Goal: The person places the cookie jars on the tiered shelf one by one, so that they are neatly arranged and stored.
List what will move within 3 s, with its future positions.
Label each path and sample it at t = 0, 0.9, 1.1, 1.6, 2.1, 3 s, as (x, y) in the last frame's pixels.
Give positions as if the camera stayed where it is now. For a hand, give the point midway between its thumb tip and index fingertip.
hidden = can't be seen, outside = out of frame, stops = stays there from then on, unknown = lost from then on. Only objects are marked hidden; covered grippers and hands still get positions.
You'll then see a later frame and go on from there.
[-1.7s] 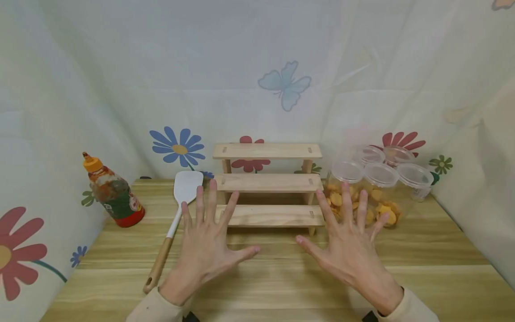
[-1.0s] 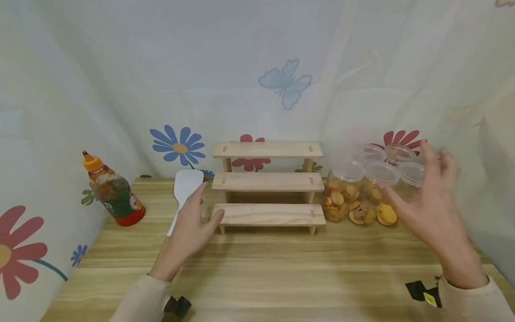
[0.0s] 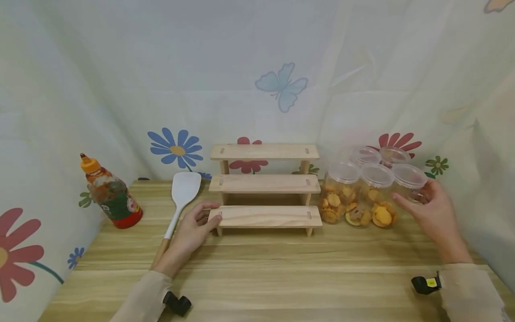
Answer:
clear jar with yellow cookies: (397, 194) (396, 195) (398, 194) (428, 170) (436, 128) (303, 104)
right hand: (393, 184) (385, 191) (387, 192) (414, 170) (419, 126) (297, 100)

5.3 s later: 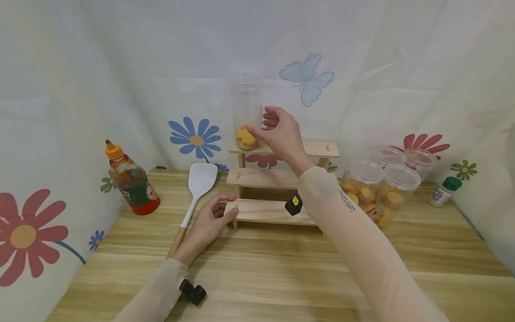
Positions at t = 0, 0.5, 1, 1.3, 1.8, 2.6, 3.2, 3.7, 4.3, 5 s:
clear jar with mixed cookies: (389, 197) (389, 197) (389, 197) (389, 197) (389, 197) (389, 197) (391, 195) (390, 196) (399, 193) (440, 176)
right hand: (251, 120) (282, 118) (344, 124) (389, 140) (404, 160) (391, 168) (388, 176) (381, 186) (387, 189) (424, 171)

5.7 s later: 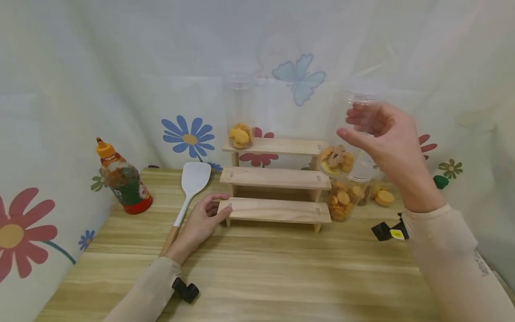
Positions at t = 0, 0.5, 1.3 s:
clear jar with mixed cookies: (351, 132) (299, 114) (277, 114)
right hand: (338, 122) (290, 109) (273, 109)

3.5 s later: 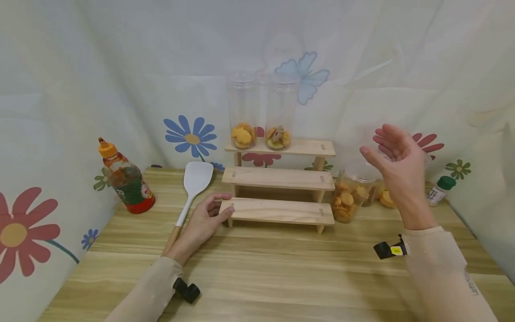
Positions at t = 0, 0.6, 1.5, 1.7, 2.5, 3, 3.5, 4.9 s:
clear jar with orange crackers: (353, 191) (353, 191) (353, 191) (353, 191) (353, 191) (356, 190) (366, 179) (328, 121)
right hand: (363, 138) (355, 166) (347, 175) (346, 176) (345, 178) (347, 177) (358, 169) (320, 107)

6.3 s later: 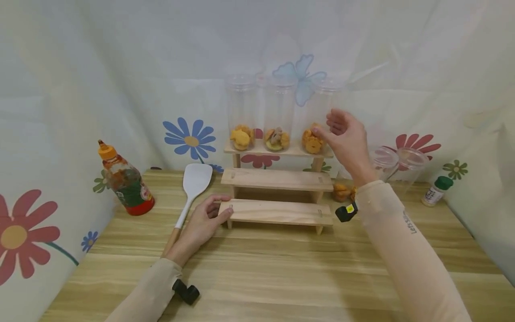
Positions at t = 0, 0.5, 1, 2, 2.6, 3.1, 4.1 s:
clear jar with round biscuits: (402, 176) (402, 176) (402, 176) (402, 176) (400, 177) (400, 177) (443, 158)
right hand: (316, 120) (341, 123) (383, 134) (415, 156) (397, 169) (391, 175) (431, 155)

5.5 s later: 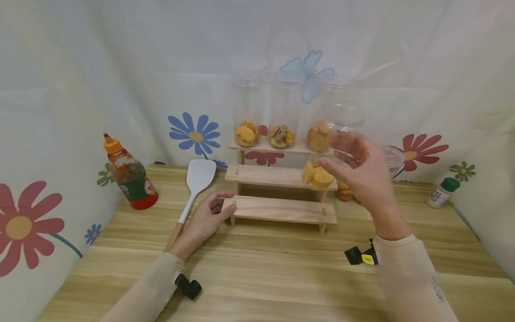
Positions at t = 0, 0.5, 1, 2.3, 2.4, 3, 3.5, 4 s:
clear jar with round biscuits: (332, 146) (263, 140) (245, 145) stops
right hand: (320, 148) (256, 144) (239, 145) (239, 155) (239, 155) (292, 148) (383, 137) (387, 151)

